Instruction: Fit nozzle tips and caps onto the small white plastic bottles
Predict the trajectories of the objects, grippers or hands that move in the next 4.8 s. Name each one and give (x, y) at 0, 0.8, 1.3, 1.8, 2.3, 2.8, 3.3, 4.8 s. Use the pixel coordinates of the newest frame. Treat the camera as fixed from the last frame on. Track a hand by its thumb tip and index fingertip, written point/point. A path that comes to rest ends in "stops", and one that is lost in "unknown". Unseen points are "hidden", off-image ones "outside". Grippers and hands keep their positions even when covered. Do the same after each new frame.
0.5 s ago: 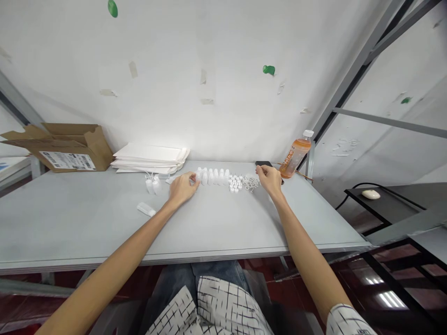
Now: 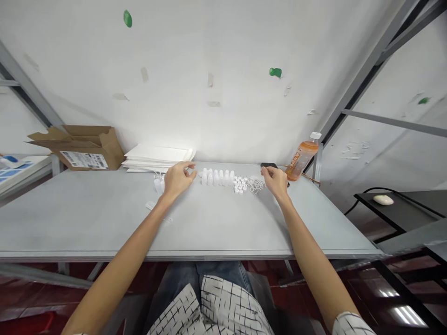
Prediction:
small white plastic bottle: (151, 206) (178, 198) (227, 185) (224, 190) (219, 190) stops
left hand: (195, 172)/(196, 167) (177, 202)/(180, 198) (229, 187)/(230, 188) (230, 191)/(225, 197) (229, 193)/(222, 200) (231, 191)/(226, 193) (231, 188)/(228, 186) (228, 179)/(212, 190)
right hand: (264, 168)/(261, 175) (261, 167)/(258, 172) (234, 176)/(236, 188) (226, 182)/(235, 196) (224, 186)/(231, 195) (228, 180)/(237, 195) (229, 180)/(233, 192) (228, 188)/(227, 185)

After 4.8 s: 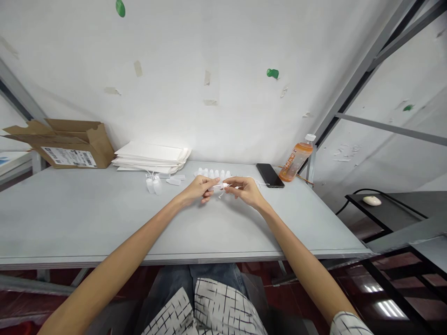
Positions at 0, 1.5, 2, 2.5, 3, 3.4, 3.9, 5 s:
left hand: (223, 179)/(208, 191) (223, 179)/(217, 191) (224, 181)/(216, 188) (227, 183)/(219, 185) (225, 181)/(220, 188) (226, 180)/(221, 188) (220, 179)/(212, 187) (219, 192)/(214, 189)
right hand: (224, 188)/(222, 185) (244, 195)/(243, 194) (239, 179)/(240, 184) (221, 193)/(222, 190) (225, 187)/(227, 191) (231, 182)/(233, 185) (246, 168)/(247, 173) (254, 177)/(255, 180)

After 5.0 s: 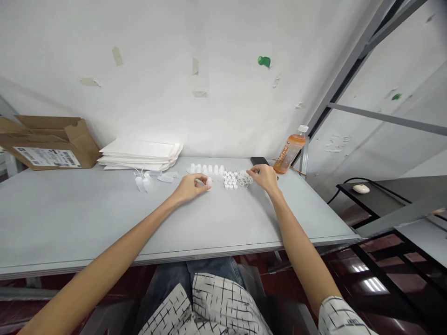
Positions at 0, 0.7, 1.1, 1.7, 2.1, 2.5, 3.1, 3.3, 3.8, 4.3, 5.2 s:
small white plastic bottle: (208, 182) (216, 180) stops
small white plastic bottle: (147, 183) (147, 183) (147, 183) (147, 183) (149, 185) (163, 187) (186, 176) (203, 166) (207, 180) (206, 178) (205, 175)
left hand: (213, 187)/(208, 185) (215, 186)/(213, 188) (213, 186)/(211, 189) (148, 171)/(146, 169) (148, 179)/(147, 181) (164, 190)/(167, 185) (188, 177)/(191, 174) (207, 166)/(209, 165) (216, 181)/(214, 178) (214, 178)/(213, 175) (211, 171)/(211, 173)
right hand: (248, 171)/(249, 174) (250, 167)/(250, 171) (250, 168)/(249, 172) (249, 168)/(249, 172) (249, 168)/(249, 173) (249, 168)/(249, 174) (244, 164)/(243, 170) (229, 158)/(229, 167) (213, 168)/(218, 178) (211, 169)/(217, 182) (212, 173)/(209, 173)

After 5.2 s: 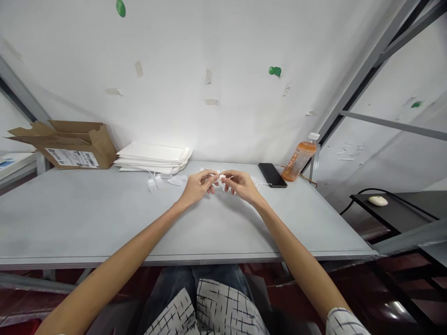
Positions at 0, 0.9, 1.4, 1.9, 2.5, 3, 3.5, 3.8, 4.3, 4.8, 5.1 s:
small white plastic bottle: (214, 180) (204, 172) (205, 171) (207, 173) (213, 176) (218, 185) (218, 184) stops
left hand: (220, 176)/(220, 178) (205, 160)/(208, 168) (207, 162)/(207, 169) (210, 165)/(210, 170) (218, 177)/(218, 173) (225, 189)/(223, 184) (224, 186)/(222, 182) (224, 185)/(222, 183) (223, 182)/(219, 189) stops
right hand: (221, 178)/(218, 178) (234, 169)/(234, 167) (258, 176)/(257, 178) (247, 193)/(250, 195) (246, 180)/(249, 185) (222, 178)/(230, 186) (222, 180)/(223, 183) (225, 181)/(222, 184) (225, 180)/(222, 185) (223, 172)/(222, 180) (221, 177)/(220, 180)

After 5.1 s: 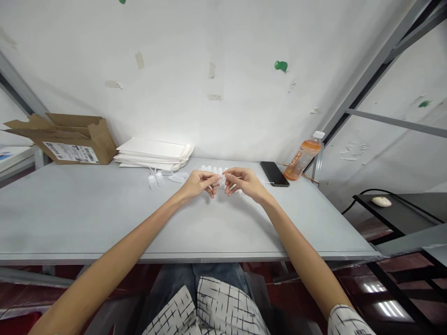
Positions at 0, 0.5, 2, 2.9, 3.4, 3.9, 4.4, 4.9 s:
small white plastic bottle: (153, 181) (153, 181) (153, 181) (152, 180) (135, 154) (227, 174) (224, 177) (223, 178)
left hand: (224, 178)/(222, 184) (222, 175)/(224, 175) (217, 187)/(216, 186) (159, 181)/(151, 175) (149, 158)/(143, 156) (233, 177)/(229, 172) (228, 180)/(230, 177) (227, 179)/(230, 175)
right hand: (224, 174)/(222, 178) (254, 164)/(253, 167) (256, 166)/(255, 174) (255, 168)/(254, 175) (255, 166)/(255, 174) (239, 162)/(237, 177) (230, 169)/(235, 185) (228, 170)/(232, 185)

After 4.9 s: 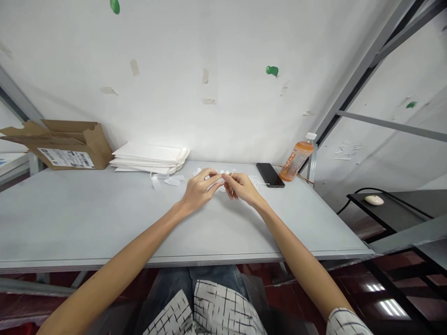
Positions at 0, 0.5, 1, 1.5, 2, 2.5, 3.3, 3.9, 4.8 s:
small white plastic bottle: (218, 181) (218, 182) (213, 186) (213, 183) (208, 178) (207, 173) (218, 183) (213, 176) (210, 185)
left hand: (221, 181)/(225, 178) (224, 182)/(225, 185) (221, 177)/(221, 183) (220, 175)/(221, 178) (215, 169)/(217, 173) (212, 166)/(213, 171) (225, 185)/(225, 180) (216, 177)/(218, 172) (212, 190)/(205, 188)
right hand: (222, 173)/(227, 188) (222, 178)/(228, 190) (220, 182)/(221, 188) (219, 184)/(218, 174) (232, 178)/(233, 176) (242, 199)/(236, 201) (220, 187)/(224, 189) (256, 171)/(258, 177) (253, 174)/(257, 182)

